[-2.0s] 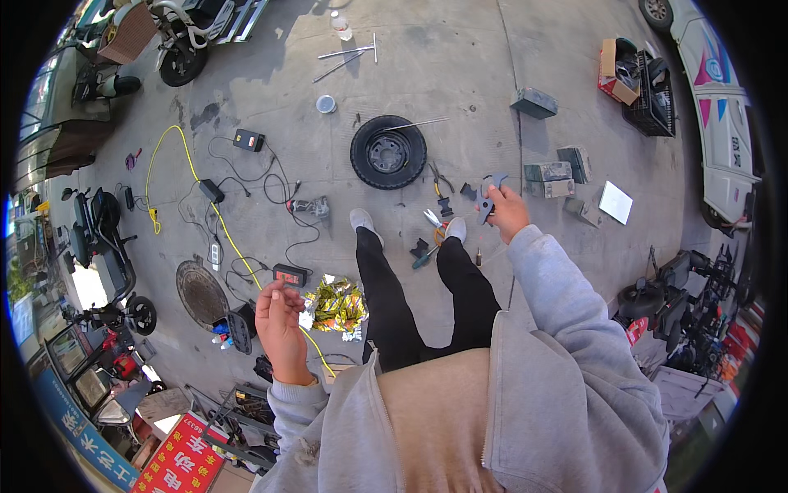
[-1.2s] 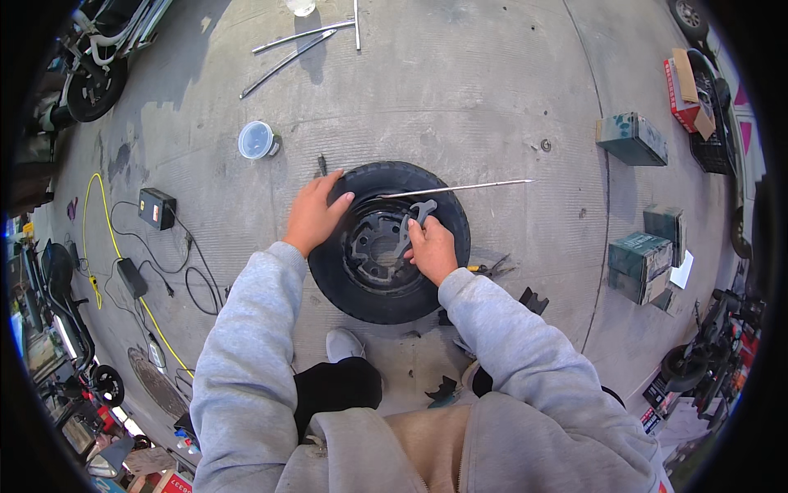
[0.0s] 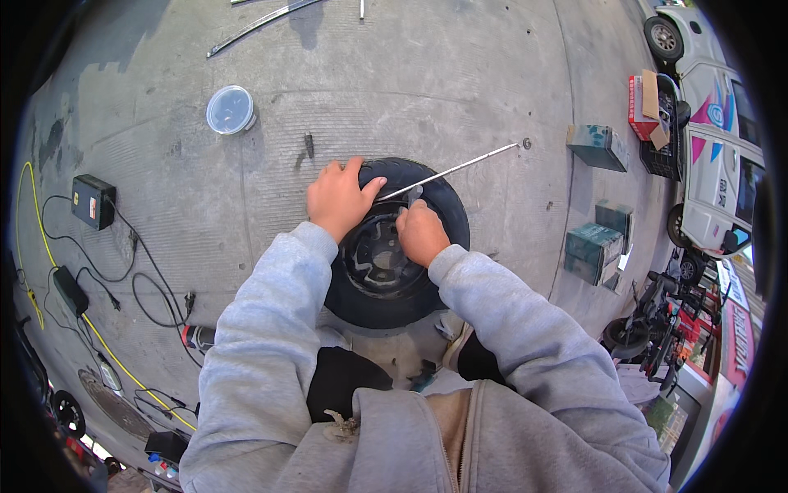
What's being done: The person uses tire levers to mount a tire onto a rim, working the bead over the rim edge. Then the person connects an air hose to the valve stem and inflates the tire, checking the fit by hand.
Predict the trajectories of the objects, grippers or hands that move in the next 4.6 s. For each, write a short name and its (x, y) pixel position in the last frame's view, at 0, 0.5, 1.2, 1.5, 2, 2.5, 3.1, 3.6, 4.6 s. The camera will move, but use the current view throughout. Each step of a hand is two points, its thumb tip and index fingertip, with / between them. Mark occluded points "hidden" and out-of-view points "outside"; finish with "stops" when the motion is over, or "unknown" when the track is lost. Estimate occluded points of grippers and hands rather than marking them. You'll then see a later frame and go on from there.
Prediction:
steel tire lever: (449, 171) (449, 171) (447, 171) (466, 189) (431, 275) (418, 272) (428, 294) (423, 299) (354, 349)
gray bead-holding clamp tool: (414, 195) (407, 205) (402, 228) stops
left hand: (382, 180)/(361, 162) (378, 190)/(352, 172) (359, 204)/(348, 170) (358, 215)/(341, 170) (340, 258)/(299, 201) (333, 255)/(300, 195) (337, 243)/(303, 208) (343, 241)/(310, 208) (339, 271)/(297, 258)
right hand: (402, 211)/(412, 215) (399, 220)/(412, 223) (455, 172)/(453, 173) (475, 189)/(491, 193) (428, 279)/(433, 273) (411, 278)/(417, 272) (432, 295)/(438, 309) (423, 300)/(418, 310) (344, 379)/(354, 378)

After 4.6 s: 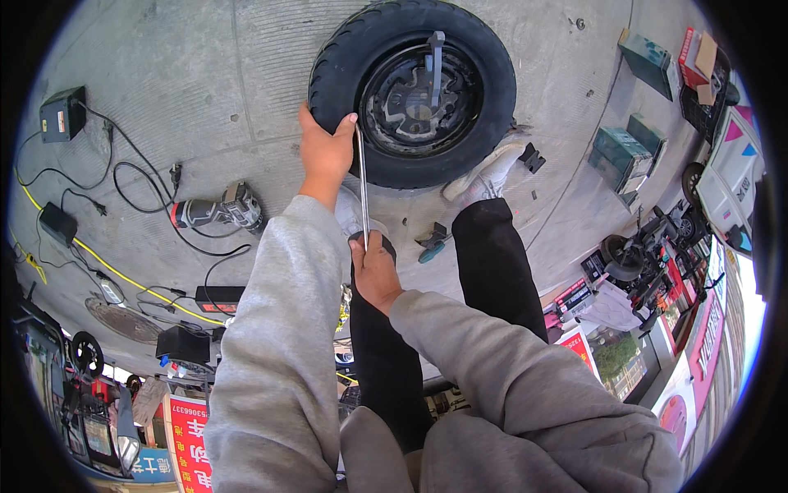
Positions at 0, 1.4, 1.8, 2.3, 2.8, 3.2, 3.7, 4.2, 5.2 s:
black tire on wheel rim: (415, 95) (351, 86) (342, 91) stops
steel tire lever: (364, 207) (482, 60) (442, 39) (424, 49) (381, 110) (379, 113) (376, 149) (308, 235) (376, 144)
left hand: (352, 116)/(301, 103) (266, 83)/(236, 68) (267, 82)/(228, 60) (276, 82)/(234, 62) stops
right hand: (352, 243)/(363, 241) (470, 80)/(454, 74) (444, 80)/(446, 86) (467, 95)/(466, 94) (396, 102)/(405, 97) (388, 108)/(401, 101) (391, 152)/(417, 162) (296, 255)/(304, 267) (397, 146)/(418, 148)

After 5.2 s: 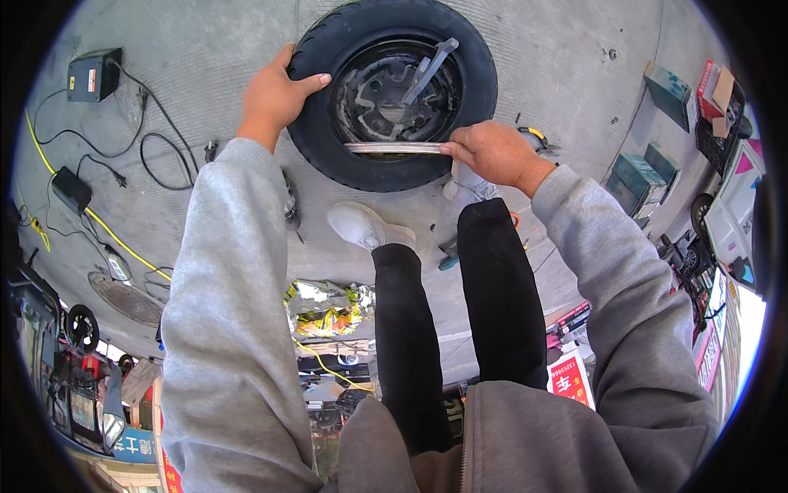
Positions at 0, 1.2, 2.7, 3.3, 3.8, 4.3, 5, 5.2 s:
steel tire lever: (425, 148) (314, 218) (308, 207) (325, 202) (313, 155) (285, 197) (313, 161) (302, 212)
left hand: (327, 79)/(289, 47) (319, 86)/(282, 53) (321, 82)/(291, 53) (332, 61)/(278, 61) (326, 65)/(276, 66) (331, 1)/(312, 19) (331, 14)/(317, 23) (336, 12)/(317, 20)
right hand: (446, 152)/(462, 156) (287, 260)/(301, 258) (276, 256)/(295, 261) (305, 237)/(304, 256) (246, 256)/(260, 247) (244, 270)/(254, 265) (265, 265)/(269, 261) (284, 271)/(293, 268)

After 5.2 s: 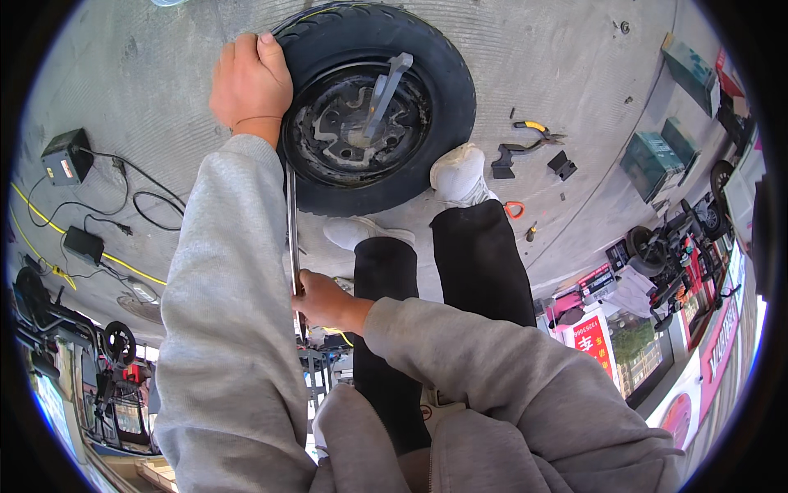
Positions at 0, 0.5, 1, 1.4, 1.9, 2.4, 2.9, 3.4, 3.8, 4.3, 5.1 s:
black tire on wheel rim: (366, 116) (363, 118) (367, 117) (363, 125) (355, 128) (361, 115) (367, 115) (363, 134) stops
steel tire lever: (293, 240) (303, 247) (384, 203) (352, 127) (354, 149) (391, 246) (374, 233) (320, 255) (317, 259) (328, 260) (388, 228)
left hand: (273, 37)/(259, 47) (296, 79)/(252, 44) (301, 74)/(254, 41) (303, 74)/(258, 40) (306, 74)/(262, 41) (308, 75)/(265, 43) (299, 80)/(242, 40) (296, 104)/(249, 76) (308, 102)/(268, 71) (287, 133)/(246, 114) (289, 137)/(254, 130)
right hand: (284, 301)/(293, 293) (296, 293)/(299, 289) (418, 235)/(421, 224) (361, 97)/(362, 93) (382, 124)/(382, 121) (394, 272)/(412, 276) (372, 261)/(380, 260) (308, 297)/(317, 298) (303, 296)/(323, 290) (319, 298)/(333, 291) (429, 273)/(430, 253)

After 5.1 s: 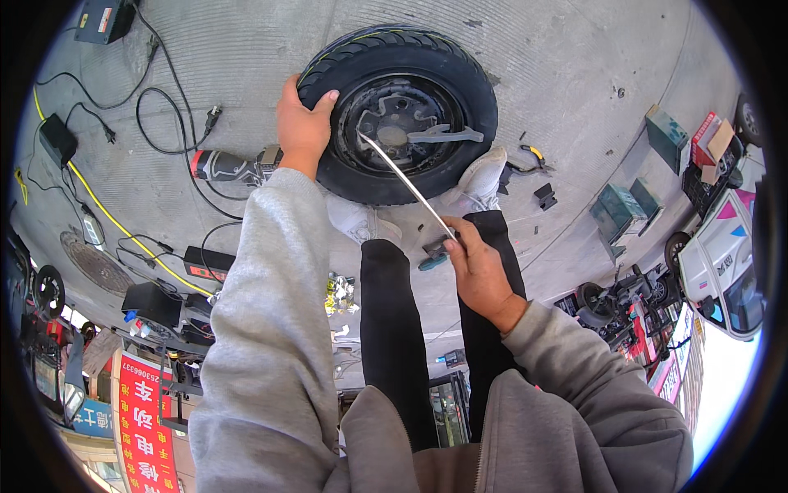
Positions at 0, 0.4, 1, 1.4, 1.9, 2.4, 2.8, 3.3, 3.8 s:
steel tire lever: (416, 194) (521, 119) (420, 141) (404, 124) (408, 130) (383, 208) (332, 235) (332, 218) (321, 231)
left hand: (334, 92)/(298, 76) (338, 96)/(301, 77) (333, 95)/(298, 77) (333, 93)/(297, 76) (336, 95)/(301, 76) (338, 99)/(301, 75) (341, 96)/(298, 74) (343, 91)/(305, 69) (353, 75)/(315, 54)
right hand: (449, 243)/(450, 227) (558, 142)/(563, 147) (439, 137)/(459, 128) (419, 120)/(435, 99) (424, 133)/(447, 118) (392, 226)/(392, 248) (314, 267)/(325, 272) (309, 262)/(323, 261) (301, 300)/(302, 285)

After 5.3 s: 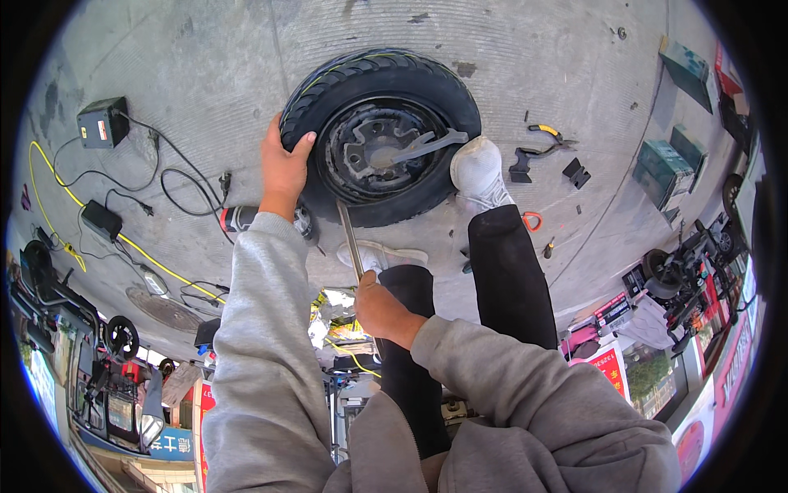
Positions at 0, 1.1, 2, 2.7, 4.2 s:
black tire on wheel rim: (380, 141) (388, 138) (381, 140) (381, 140) (374, 162)
steel tire lever: (355, 256) (408, 202) (383, 148) (385, 150) (493, 101)
left hand: (312, 135)/(286, 115) (314, 140)/(286, 149) (322, 135)/(296, 150) (319, 136)/(293, 148) (338, 166)/(292, 121)
right hand: (359, 307)/(367, 305) (457, 222)/(455, 216) (395, 140)/(400, 123) (397, 138)/(401, 117) (369, 128)/(348, 64)

